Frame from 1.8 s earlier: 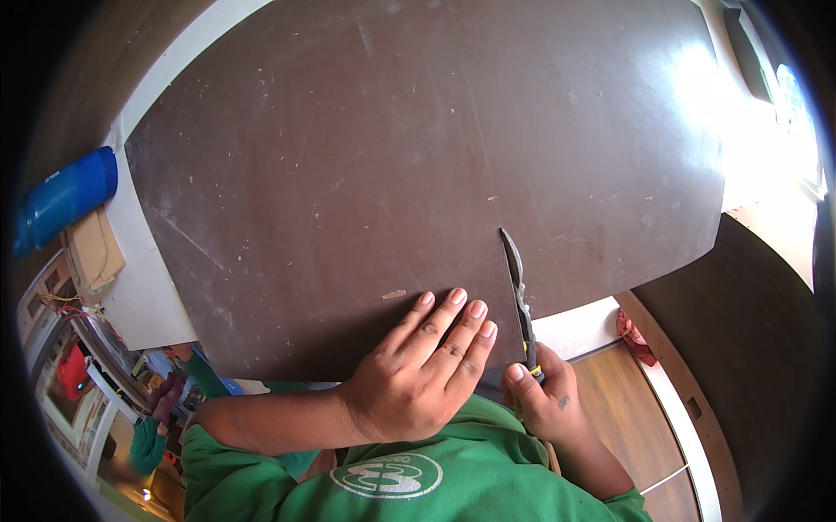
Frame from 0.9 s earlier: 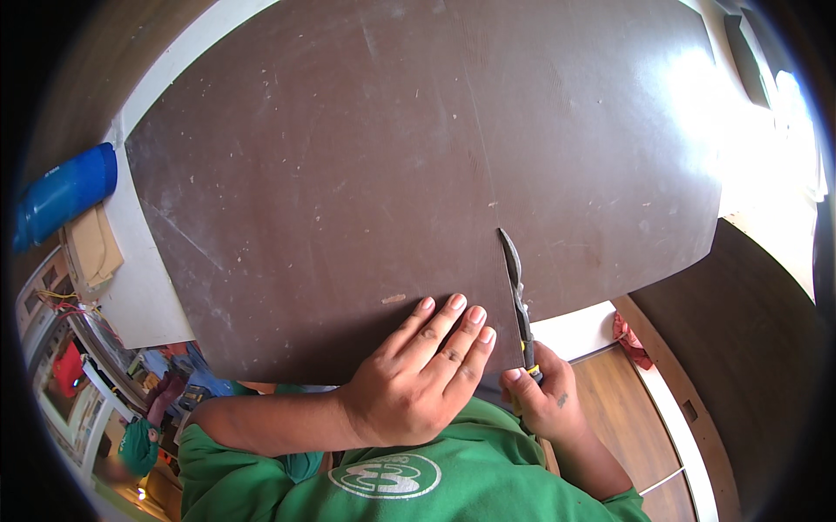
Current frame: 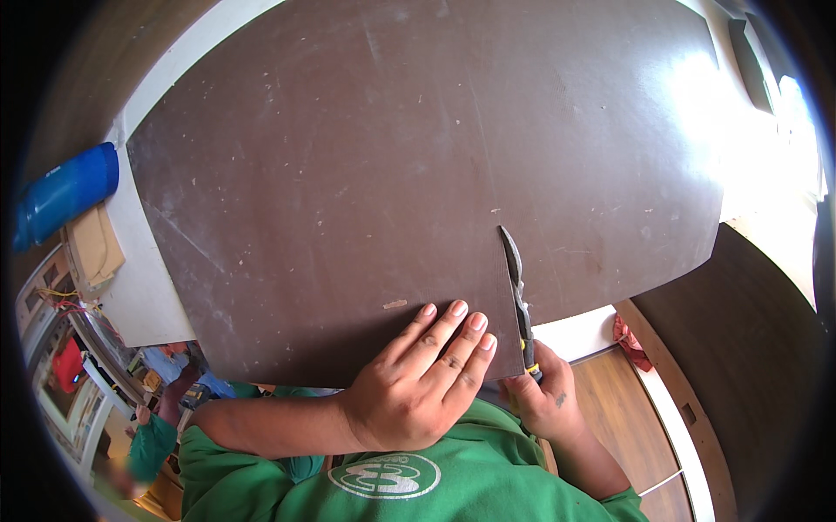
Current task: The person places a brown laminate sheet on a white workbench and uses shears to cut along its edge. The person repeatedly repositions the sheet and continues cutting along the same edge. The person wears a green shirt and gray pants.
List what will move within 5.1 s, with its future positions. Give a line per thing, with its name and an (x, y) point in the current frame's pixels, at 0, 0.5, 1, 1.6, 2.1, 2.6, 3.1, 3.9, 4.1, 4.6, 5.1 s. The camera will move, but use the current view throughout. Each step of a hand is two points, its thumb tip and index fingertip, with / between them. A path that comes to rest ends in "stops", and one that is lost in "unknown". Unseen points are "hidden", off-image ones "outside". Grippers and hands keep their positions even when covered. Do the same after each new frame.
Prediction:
shears with black and yellow handles: (521, 309) (521, 307) (520, 302) (519, 300) (520, 297) (520, 295) (520, 294) (520, 287) (519, 286) (517, 279) (516, 277)
left hand: (467, 369)/(481, 339) (466, 372)/(482, 342) (465, 375)/(481, 344) (463, 376)/(480, 345) (466, 378)/(481, 348) (467, 380)/(481, 349) (469, 379)/(481, 351) (468, 384)/(480, 356) stops
right hand: (502, 369)/(504, 366) (502, 365)/(505, 365) (503, 363)/(503, 361) (503, 359)/(506, 360) (505, 357)/(510, 356) (505, 353)/(509, 353) (506, 351)/(506, 346) (499, 350)/(504, 344) (500, 348)/(506, 347) (501, 341)/(508, 340) (501, 338)/(504, 335)

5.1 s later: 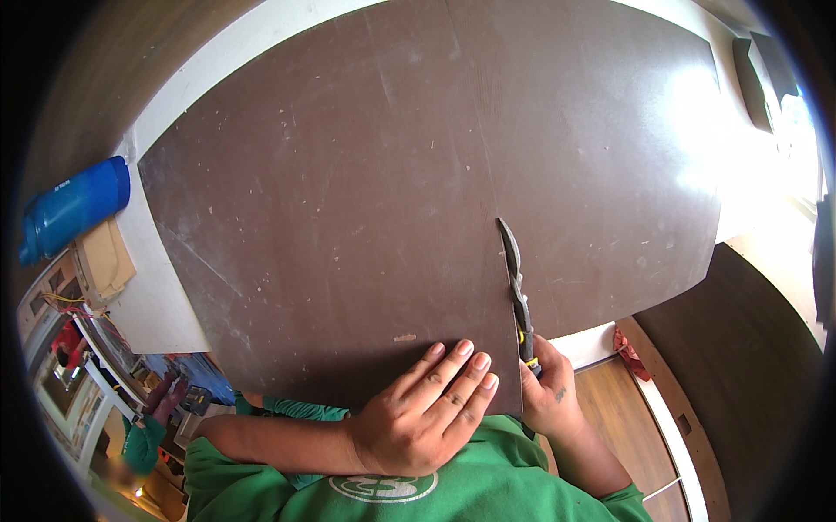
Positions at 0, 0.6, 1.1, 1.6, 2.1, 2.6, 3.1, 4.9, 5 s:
left hand: (475, 402)/(483, 380) (474, 408)/(484, 383) (474, 406)/(483, 381) (465, 394)/(485, 355) (396, 27)/outside (384, 26)/outside (382, 31)/(375, 1) (383, 39)/(379, 4) (383, 39)/(379, 4)

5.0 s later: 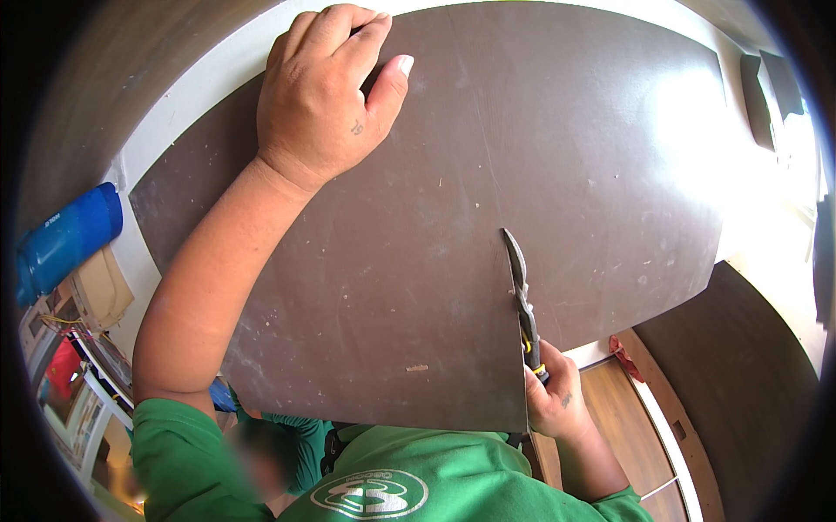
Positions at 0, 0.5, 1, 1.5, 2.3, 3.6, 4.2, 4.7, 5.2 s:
left hand: (400, 57)/(396, 16) (393, 53)/(387, 14) (396, 52)/(394, 13) (484, 399)/(487, 294) (472, 452)/(467, 374) (469, 460)/(461, 387) stops
right hand: (512, 368)/(518, 366) (527, 367)/(520, 364) (534, 355)/(519, 360) (540, 345)/(524, 359) (543, 348)/(524, 366) (538, 354)/(517, 367) stops

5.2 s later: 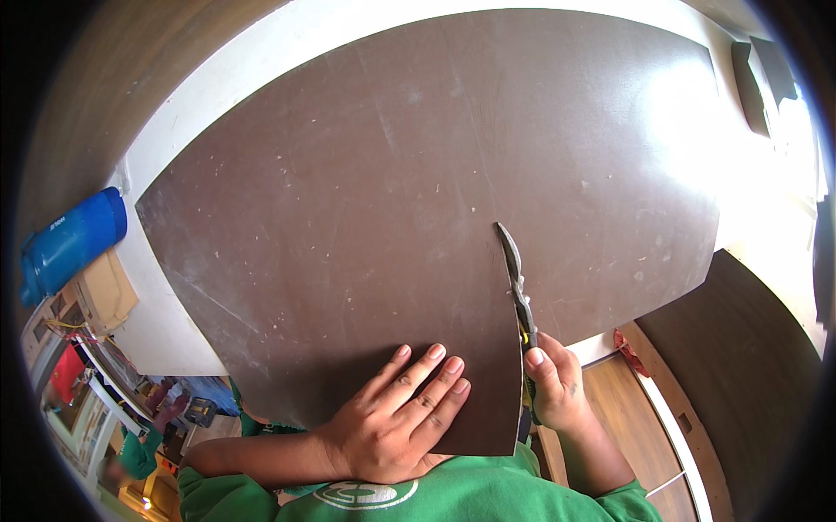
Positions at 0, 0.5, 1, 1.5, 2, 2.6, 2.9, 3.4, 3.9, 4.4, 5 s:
shears with black and yellow handles: (522, 307) (522, 303) (521, 299) (520, 298) (519, 294) (519, 289) (518, 286) (518, 284) (516, 279) (516, 274) (515, 269)
left hand: (460, 458)/(458, 384) (460, 461)/(458, 386) (460, 465)/(456, 390) (461, 467)/(455, 390) (460, 467)/(455, 390) (461, 470)/(456, 393) (462, 473)/(456, 396) stops
right hand: (530, 348)/(519, 366) (529, 345)/(518, 363) (529, 341)/(516, 361) (528, 339)/(518, 360) (529, 336)/(518, 358) (526, 332)/(518, 355) (528, 329)/(521, 354) (526, 326)/(518, 354) (524, 323)/(516, 347) (525, 317)/(517, 346) (524, 311)/(517, 343)

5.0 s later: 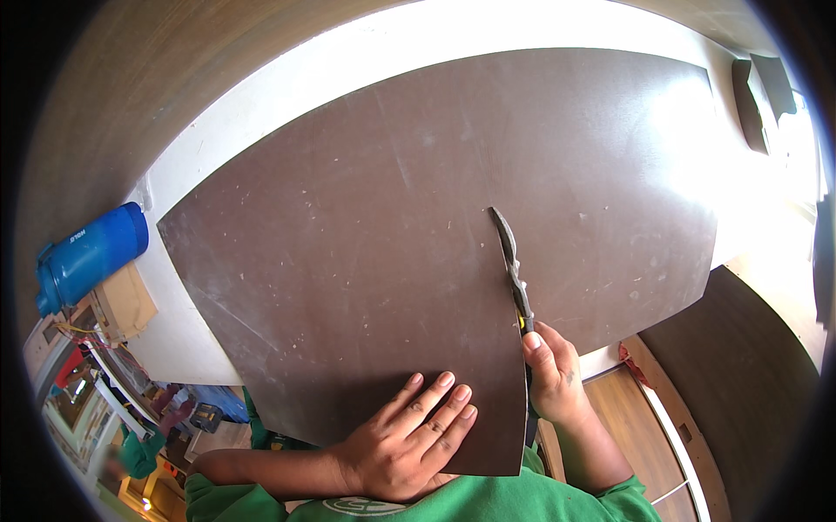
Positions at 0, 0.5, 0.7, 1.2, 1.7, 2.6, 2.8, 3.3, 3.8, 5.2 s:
brown laminate sheet: (447, 263) (447, 264) hidden hidden hidden (446, 266) (447, 266) (447, 267) (447, 268) (426, 291)
shears with black and yellow handles: (520, 291) (519, 287) (520, 286) (520, 283) (519, 278) (520, 271) (519, 269) (521, 265) (521, 262) (558, 201)
right hand: (528, 330)/(521, 358) (529, 328)/(520, 353) (528, 328)/(522, 353) (529, 324)/(522, 352) (529, 319)/(521, 346) (530, 314)/(523, 343) (529, 312)/(524, 342) (531, 308)/(523, 338) (531, 303)/(524, 335) (586, 245)/(562, 232)

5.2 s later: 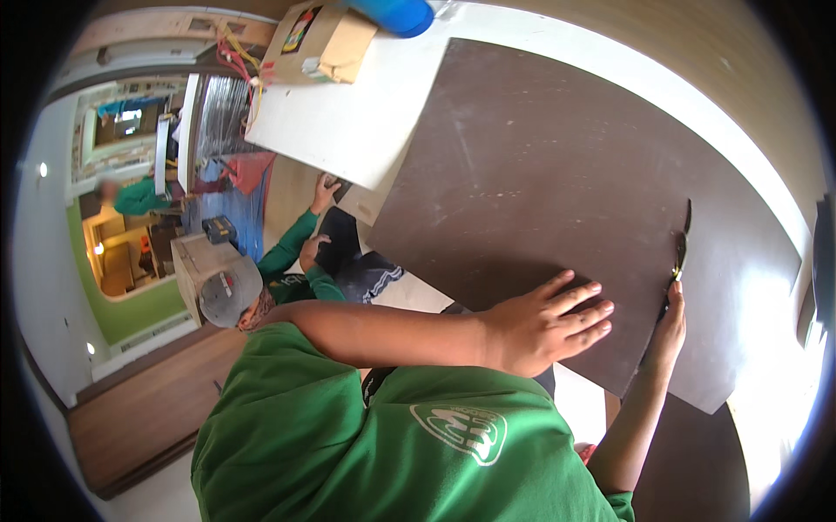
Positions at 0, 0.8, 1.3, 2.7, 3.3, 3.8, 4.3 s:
brown laminate sheet: (601, 222) (617, 234) (649, 241) (645, 244) (638, 245) (649, 236) (653, 234)
shears with black and yellow handles: (681, 253) (686, 267) (670, 276) (674, 284) (671, 274) stops
left hand: (564, 356)/(603, 326) (571, 366)/(619, 327) (560, 376)/(621, 333) (690, 151)/(689, 128) (678, 166)/(674, 125) (682, 166)/(690, 135) (681, 159)/(692, 137)
right hand: (681, 289)/(666, 279) (683, 298)/(674, 289) (671, 300)/(645, 313) (669, 306)/(647, 330) (668, 297)/(646, 322) stops

